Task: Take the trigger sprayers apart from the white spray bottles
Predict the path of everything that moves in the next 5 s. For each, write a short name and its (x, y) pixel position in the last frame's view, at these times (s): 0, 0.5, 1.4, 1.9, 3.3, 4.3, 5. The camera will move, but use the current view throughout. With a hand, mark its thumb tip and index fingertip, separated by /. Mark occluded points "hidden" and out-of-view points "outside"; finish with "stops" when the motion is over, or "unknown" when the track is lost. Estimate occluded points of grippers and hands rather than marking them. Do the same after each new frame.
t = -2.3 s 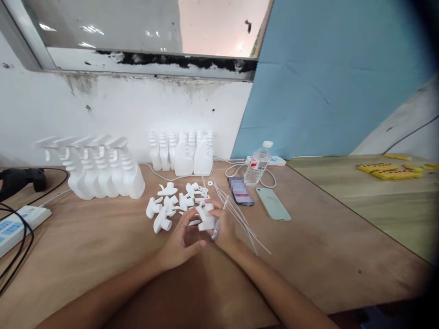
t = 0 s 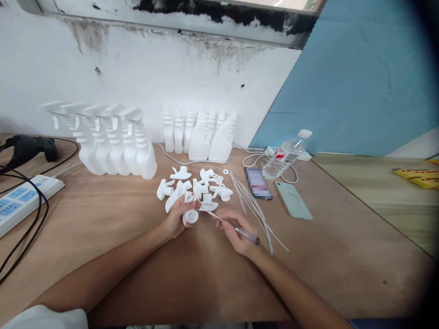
clear-handled screwdriver: (241, 232) (223, 238) (229, 222) (224, 229) (241, 220) (245, 194) (258, 193)
white trigger sprayer head: (190, 215) (193, 212) (192, 211) (193, 211) (196, 217) (218, 235) (221, 244)
small white ring gasket: hidden hidden hidden hidden (226, 249) (229, 184) (230, 184)
left hand: (197, 202)/(195, 206) (200, 197)/(196, 206) (199, 198)/(195, 206) (198, 198)/(196, 208) (201, 203)/(198, 209) (214, 238)/(220, 230) (187, 172)/(190, 163)
right hand: (227, 223)/(220, 216) (214, 229)/(208, 227) (213, 217)/(209, 219) (209, 223)/(201, 225) (227, 224)/(230, 240) (239, 191)/(234, 187) (248, 186)/(241, 186)

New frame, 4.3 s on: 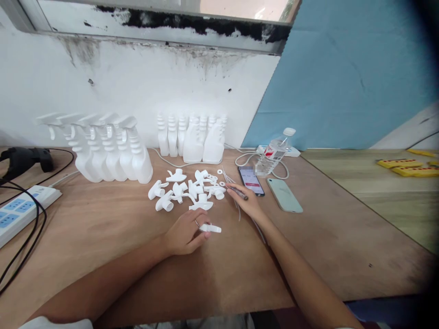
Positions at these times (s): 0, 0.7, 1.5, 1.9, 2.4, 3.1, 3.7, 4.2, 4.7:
clear-handled screwdriver: (237, 192) (249, 190) (253, 193) (238, 197) (215, 175) (260, 154) (299, 152) (325, 141) hidden
white trigger sprayer head: (127, 122) (127, 122) (131, 123) (156, 130) (200, 158) (245, 136) (274, 122) (340, 107) hidden
white spray bottle body: (140, 162) (140, 162) (137, 164) (151, 204) (183, 219) (215, 195) (219, 191) (222, 197) (177, 143)
left hand: (209, 235)/(214, 227) (181, 174)/(182, 166) (119, 124)/(115, 114) (137, 124)/(137, 111) (188, 152)/(186, 142) (228, 210)/(228, 170) (230, 195)/(233, 174) (214, 172)/(218, 180) (170, 136)/(170, 137)
right hand: (231, 190)/(227, 186) (239, 184)/(234, 185) (247, 183)/(243, 176) (227, 190)/(224, 188) (198, 173)/(201, 172) (245, 145)/(239, 151) (275, 135)/(261, 141) (343, 125)/(321, 118) unknown

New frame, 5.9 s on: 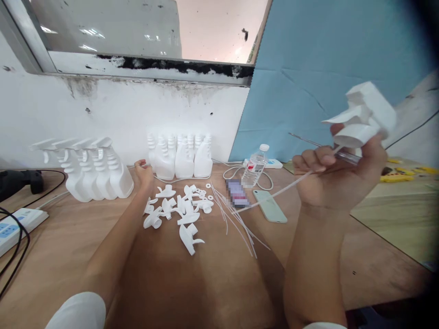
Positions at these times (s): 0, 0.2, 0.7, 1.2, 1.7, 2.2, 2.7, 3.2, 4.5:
clear-handled screwdriver: (336, 153) (308, 164) (203, 221) (200, 232) (217, 204) (204, 216) (196, 240) (199, 241) (193, 242)
white trigger sprayer head: (364, 114) (284, 128) (184, 209) (181, 217) (176, 215) (171, 213) (170, 215) (170, 219) (168, 225)
thin translucent dip tube: (281, 191) (249, 189) (227, 214) (226, 213) (241, 223) (237, 217) stops
left hand: (152, 168)/(146, 160) (162, 170)/(159, 166) (181, 231)/(188, 235) (178, 219)/(178, 222) (177, 221)/(179, 219) (170, 213)/(177, 216) (167, 210)/(173, 212) (174, 214)/(172, 216) (171, 212)/(174, 223)
right hand: (370, 138)/(335, 134) (286, 143)/(274, 141) (194, 217)/(191, 206) (189, 228)/(186, 214) (208, 201)/(216, 185) (198, 214)/(194, 200) (193, 237)/(184, 233) (194, 235)/(189, 240) (185, 238)/(171, 231)

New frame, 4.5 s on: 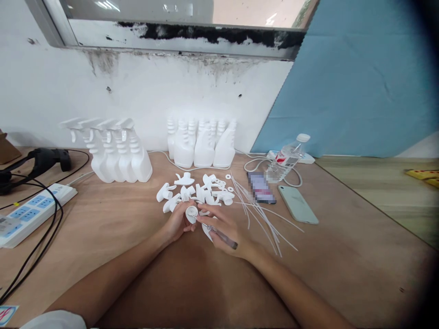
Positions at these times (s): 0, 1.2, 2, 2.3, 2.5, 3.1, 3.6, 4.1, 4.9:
clear-handled screwdriver: (221, 236) (253, 195) (258, 194) (257, 191) (264, 190) (247, 190) (241, 191) (241, 193) (246, 196)
white trigger sprayer head: (191, 214) (195, 217) (196, 219) (197, 218) (198, 220) (193, 223) (194, 222) (196, 225) (190, 229)
left hand: (194, 201)/(197, 213) (197, 203)/(197, 210) (201, 207)/(200, 212) (206, 213)/(202, 210) (199, 208)/(200, 211) (198, 213)/(197, 208) (198, 216)/(199, 211) (199, 217)/(200, 210) (130, 134)/(116, 121)
right hand: (212, 230)/(198, 222) (248, 190)/(241, 188) (254, 193)/(256, 195) (250, 187)/(251, 185) (256, 184)/(254, 182) (242, 188)/(239, 180) (236, 190)/(231, 186) (236, 190)/(231, 188) (242, 192)/(236, 193)

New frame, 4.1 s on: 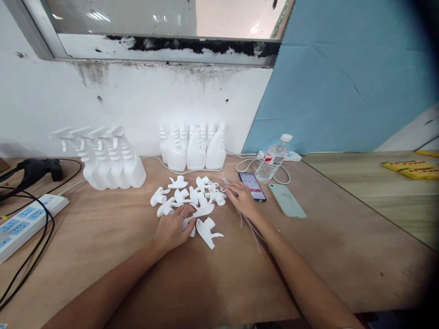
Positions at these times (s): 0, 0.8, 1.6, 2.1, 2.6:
clear-handled screwdriver: (233, 193) (237, 195) (233, 186) (253, 195) hidden
white trigger sprayer head: (116, 132) (115, 132) (132, 134) (225, 152) (277, 138)
white spray bottle body: (134, 168) (133, 168) (137, 204) (203, 194) (226, 175)
left hand: (192, 218)/(193, 212) (121, 141)/(107, 129) (121, 129)/(118, 120) (200, 173)/(187, 143) (209, 198)/(212, 168)
right hand: (227, 190)/(223, 189) (233, 192)/(228, 193) (225, 179)/(216, 180) (211, 160)/(223, 156) (252, 142)/(260, 145)

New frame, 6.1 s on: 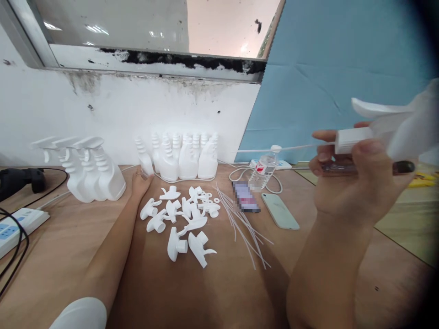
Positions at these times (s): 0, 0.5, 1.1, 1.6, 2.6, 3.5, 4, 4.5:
clear-handled screwdriver: (364, 169) (305, 182) (200, 245) (208, 236) (221, 223) (211, 243) (209, 241) (207, 237)
white trigger sprayer head: (391, 128) (278, 153) (187, 234) (185, 230) (168, 222) (174, 229) stops
thin translucent dip tube: (285, 149) (248, 177) (236, 235) (236, 233) hidden hidden hidden hidden
right hand: (353, 145)/(358, 129) (265, 168)/(268, 165) (196, 240)/(189, 226) (196, 235)/(197, 217) (219, 216)/(210, 217) (201, 237)/(203, 245) (198, 235)/(194, 243) (198, 229)/(191, 238)

